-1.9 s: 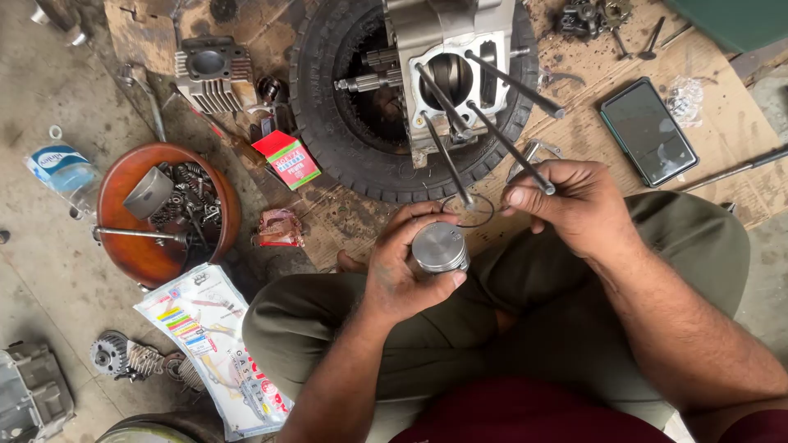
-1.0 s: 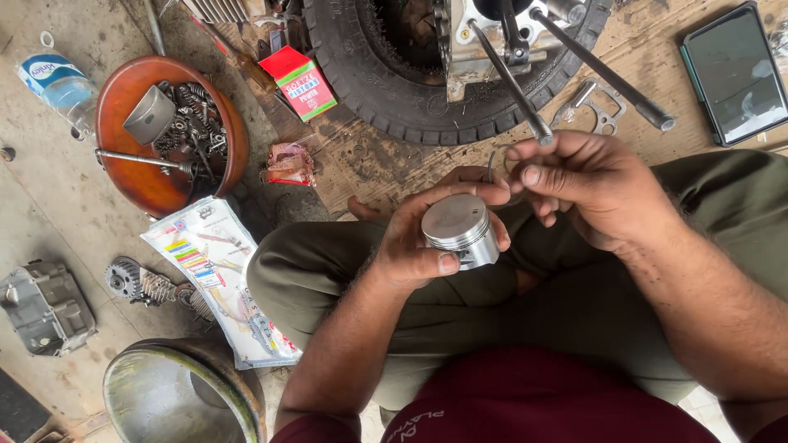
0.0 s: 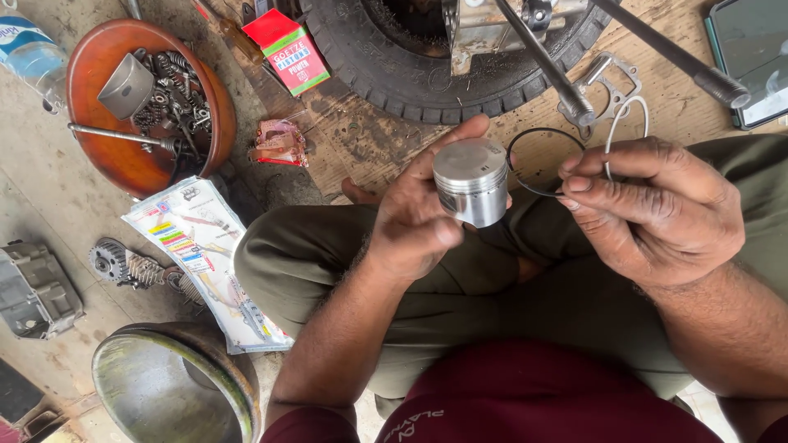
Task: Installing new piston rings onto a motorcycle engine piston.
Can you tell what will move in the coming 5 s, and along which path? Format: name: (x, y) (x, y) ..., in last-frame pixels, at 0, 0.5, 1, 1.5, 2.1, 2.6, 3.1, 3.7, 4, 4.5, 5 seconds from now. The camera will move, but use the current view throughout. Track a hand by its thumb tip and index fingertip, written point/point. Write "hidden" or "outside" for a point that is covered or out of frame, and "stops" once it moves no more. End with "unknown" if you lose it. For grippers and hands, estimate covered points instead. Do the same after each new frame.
black piston ring: (545, 161) (533, 175) (539, 172) (540, 176) (540, 175) (541, 165) (531, 157) (526, 156) (521, 156) (499, 168) (491, 167)
silver piston ring: (627, 138) (586, 159) (595, 153) (589, 161) (585, 160) (583, 147) (565, 136) (563, 126) (551, 135) (541, 141) (540, 145)
left hand: (455, 221)/(473, 133) (477, 221)/(472, 146) (464, 211)/(482, 136) (461, 213)/(476, 150) (460, 216)/(476, 150) (478, 222)/(445, 142) (481, 214)/(443, 140) (481, 209)/(458, 144) (487, 209)/(467, 140) (469, 209)/(483, 164) (489, 203)/(474, 135)
right hand: (566, 194)/(581, 183) (543, 215)/(548, 204) (547, 210)/(558, 199) (551, 206)/(552, 206) (552, 206)/(551, 209) (564, 199)/(557, 197) (544, 187)/(550, 177) (541, 184)/(544, 171) (533, 189)/(545, 176) (527, 192)/(535, 181) (515, 199)/(523, 182)

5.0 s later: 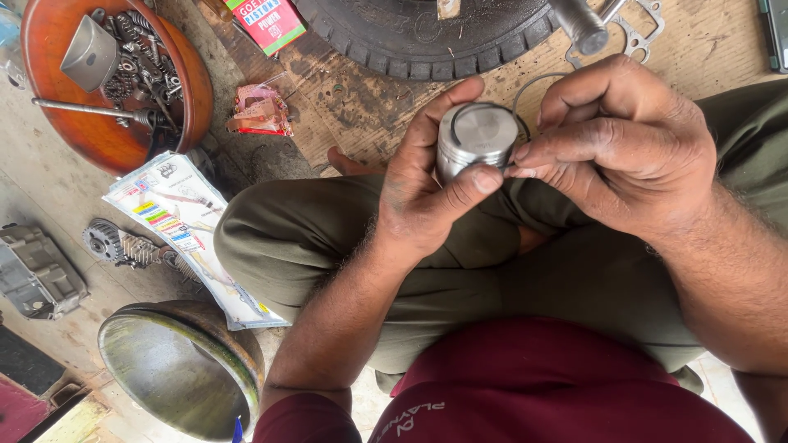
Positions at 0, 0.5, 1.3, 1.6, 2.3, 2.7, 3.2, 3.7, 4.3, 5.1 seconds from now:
shiny silver piston: (477, 143) (460, 136) (483, 148) (484, 152) (484, 151) (482, 153) (483, 150) (477, 140) (479, 136) (488, 158)
black piston ring: (490, 134) (460, 119) (488, 136) (488, 140) (489, 141) (489, 142) (487, 139) (481, 125) (481, 125) (490, 151)
silver piston ring: (548, 106) (570, 133) hidden hidden hidden hidden hidden hidden hidden hidden
left hand: (488, 177)/(471, 96) (444, 141)/(456, 74) (456, 145)/(489, 97) (470, 155)/(495, 103) (476, 156)/(498, 104) (481, 159)/(498, 103) (473, 146)/(495, 98) (443, 124)/(487, 88) (464, 134)/(479, 84) (478, 158)/(500, 102)
right hand: (518, 172)/(527, 152) (562, 117)/(570, 90) (530, 159)/(536, 144) (529, 168)/(533, 151) (526, 174)/(531, 153) (525, 171)/(528, 150) (525, 168)/(529, 149) (508, 152)/(528, 127) (520, 150)/(543, 119) (531, 175)/(536, 152)

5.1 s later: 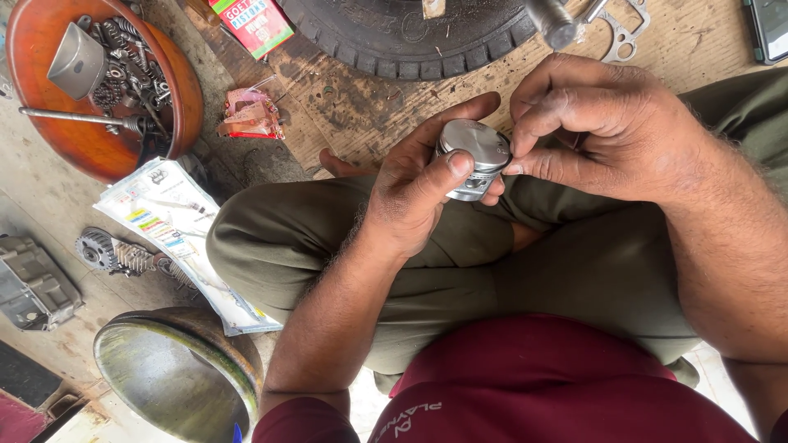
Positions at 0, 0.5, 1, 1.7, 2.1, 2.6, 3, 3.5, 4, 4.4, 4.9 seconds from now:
shiny silver piston: (473, 158) (474, 163) (468, 154) (458, 138) (460, 146) (432, 132) (454, 162) (467, 167) (456, 146) (464, 120) (459, 120)
black piston ring: (474, 150) (477, 156) (469, 143) (458, 127) (460, 133) (430, 121) hidden hidden hidden hidden hidden
silver piston ring: hidden hidden hidden hidden hidden hidden (560, 84) (522, 100) (524, 92) (514, 109) (517, 104)
left hand: (461, 158)/(484, 101) (467, 167)/(491, 111) (443, 146)/(479, 93) (434, 135)/(456, 84) (440, 149)/(469, 91) (412, 143)/(435, 82) (452, 183)/(471, 103) (476, 201)/(490, 123) (403, 157)/(464, 80) (459, 158)/(431, 88) (472, 169)/(427, 98)
right hand: (516, 173)/(519, 150) (514, 175)/(519, 162) (506, 161)/(519, 145) (499, 146)/(519, 124) (508, 146)/(516, 127) (499, 151)/(483, 122) (585, 101)/(561, 60) (557, 73)/(559, 46) (573, 100)/(584, 87) (512, 154)/(527, 141) (515, 155)/(514, 142)

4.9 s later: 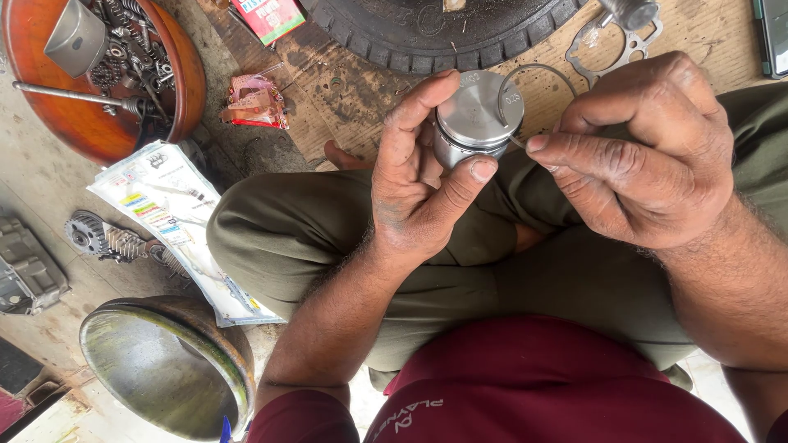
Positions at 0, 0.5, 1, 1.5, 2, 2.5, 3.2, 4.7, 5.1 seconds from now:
shiny silver piston: (477, 118) (469, 121) (483, 129) (479, 145) (484, 145) (464, 121) (449, 118) (457, 124) (460, 127)
silver piston ring: (538, 105) (530, 99) (506, 117) (482, 127) (486, 123) (504, 124) (524, 130) (497, 122) (492, 119)
left hand: (486, 169)/(445, 94) (499, 162)/(451, 106) (498, 179)/(460, 82) (477, 159)/(471, 89) (460, 139)/(487, 85) (495, 162)/(447, 83) (502, 134)/(431, 79) (499, 142)/(441, 91) (504, 145)/(444, 95)
right hand: (532, 156)/(533, 143) (529, 146)/(532, 134) (515, 148)/(534, 144) (518, 160)/(536, 141) (529, 139)/(541, 125) (534, 130)/(555, 129) (525, 149)/(550, 145) (511, 145)/(499, 142) (507, 137)/(503, 137)

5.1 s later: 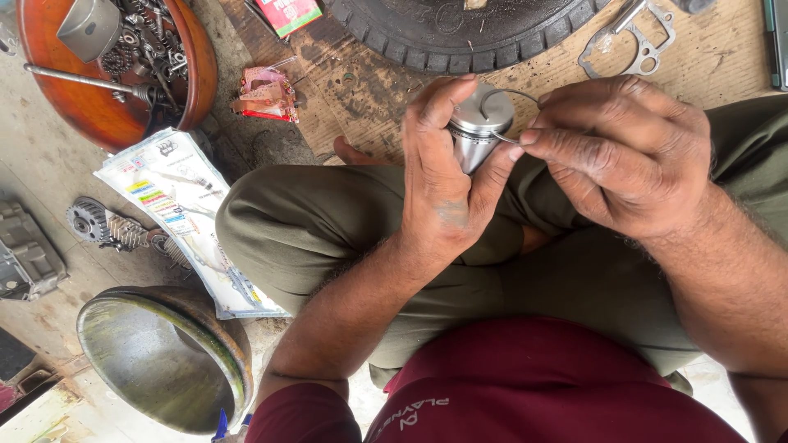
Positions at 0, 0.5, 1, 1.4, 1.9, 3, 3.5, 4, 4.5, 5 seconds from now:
shiny silver piston: (478, 124) (494, 127) (490, 126) (496, 135) (499, 141) (486, 120) (497, 131) (485, 135) (485, 139) (493, 130)
silver piston ring: (512, 117) (502, 116) (492, 116) (499, 123) (503, 130) (490, 108) (501, 113) (488, 120) (486, 124) (492, 113)
left hand: (520, 144)/(464, 91) (534, 184)/(476, 79) (493, 144)/(464, 74) (487, 146)/(478, 73) (491, 154)/(490, 82) (471, 132)/(478, 71) (483, 133)/(493, 85) (464, 124)/(502, 86) (470, 132)/(512, 101) (462, 133)/(501, 72)
right hand: (525, 136)/(523, 135) (524, 136)/(536, 134) (525, 138)/(554, 120) (535, 146)/(552, 132) (532, 152)/(552, 138) (525, 137)/(545, 122) (537, 133)/(557, 118) (533, 134)/(550, 118) (521, 141)/(543, 133) (546, 125)/(545, 98)

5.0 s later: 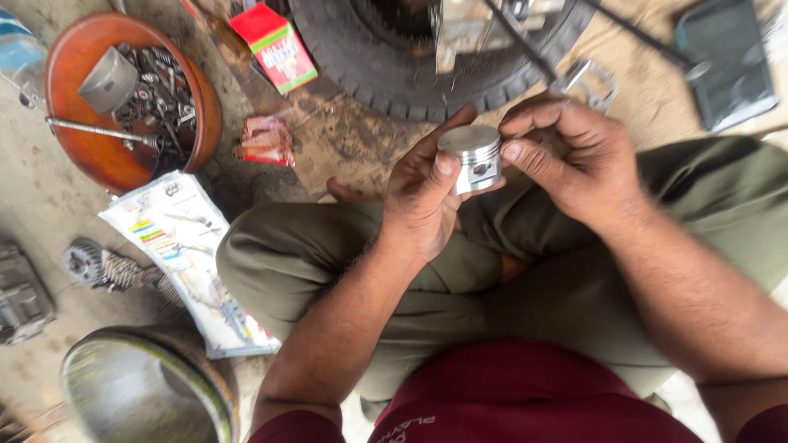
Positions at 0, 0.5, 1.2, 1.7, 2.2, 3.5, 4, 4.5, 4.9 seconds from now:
shiny silver piston: (470, 158) (472, 129) (484, 136) (519, 134) (519, 136) (508, 116) (506, 116) (510, 117) (479, 149)
left hand: (445, 157)/(475, 113) (456, 132)/(483, 82) (465, 157)/(484, 97) (499, 180)/(479, 88) (506, 176)/(504, 97) (487, 146)/(486, 79) (503, 156)/(491, 76) (182, 69)/(147, 49) (350, 134)/(344, 126)
right hand: (513, 154)/(511, 132) (511, 137)/(513, 103) (479, 186)/(503, 106) (511, 173)/(530, 103) (518, 176)/(529, 101) (549, 133)/(537, 81) (529, 136)/(513, 93) (522, 137)/(507, 106) (482, 179)/(479, 135)

